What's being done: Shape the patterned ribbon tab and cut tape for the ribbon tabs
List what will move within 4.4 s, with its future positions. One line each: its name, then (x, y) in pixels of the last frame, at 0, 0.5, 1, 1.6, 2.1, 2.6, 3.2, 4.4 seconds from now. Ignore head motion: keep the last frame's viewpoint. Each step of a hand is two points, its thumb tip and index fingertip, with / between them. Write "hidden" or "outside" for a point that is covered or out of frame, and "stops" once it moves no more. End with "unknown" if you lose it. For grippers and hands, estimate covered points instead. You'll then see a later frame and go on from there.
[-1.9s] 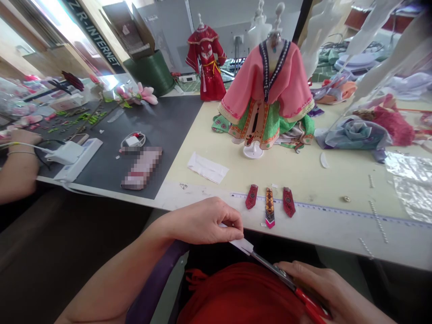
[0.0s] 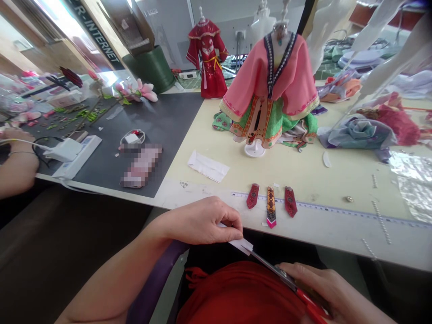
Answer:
red and yellow handled scissors: (288, 280) (288, 280) (290, 283) (292, 286) (294, 277) (295, 268) (299, 269) (298, 266)
roll of white tape: (234, 240) (234, 241) (233, 244) (233, 250) (228, 218) (245, 238) (252, 238) (259, 241)
left hand: (239, 236)/(240, 243) (239, 237)/(240, 244) (237, 241)/(237, 246) (233, 244)/(233, 249) (230, 202)/(225, 204) (249, 217)/(240, 221) (255, 222)/(247, 228) (259, 225)/(252, 231)

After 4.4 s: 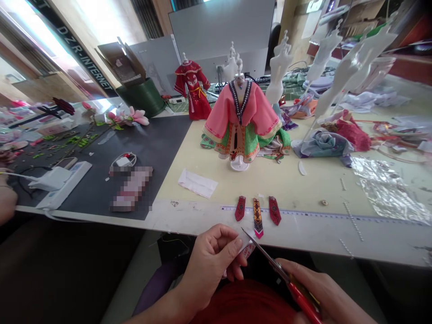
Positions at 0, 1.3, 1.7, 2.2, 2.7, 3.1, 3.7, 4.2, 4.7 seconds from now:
red and yellow handled scissors: (282, 273) (286, 270) (297, 255) (288, 258) (285, 263) (286, 263) (288, 267) (296, 268) (288, 175)
roll of white tape: (242, 251) (242, 258) (213, 243) (177, 204) (181, 206) stops
small white tape snippet: hidden (248, 233) (260, 217) (253, 227) (246, 241) (247, 242) (249, 245) (234, 226) hidden
left hand: (243, 236)/(239, 243) (241, 238)/(237, 247) (222, 240)/(219, 244) (191, 212)/(190, 197) (244, 237)/(244, 243) (248, 240)/(246, 247) (251, 243)/(248, 250) (235, 221)/(231, 230) (229, 215)/(229, 222)
right hand: (288, 316)/(267, 270) (291, 297)/(274, 260) (300, 276)/(289, 246) (296, 279)/(286, 248) (295, 277)/(282, 251) (297, 276)/(282, 251) (300, 283)/(283, 253) (318, 285)/(295, 253) (294, 183)/(292, 168)

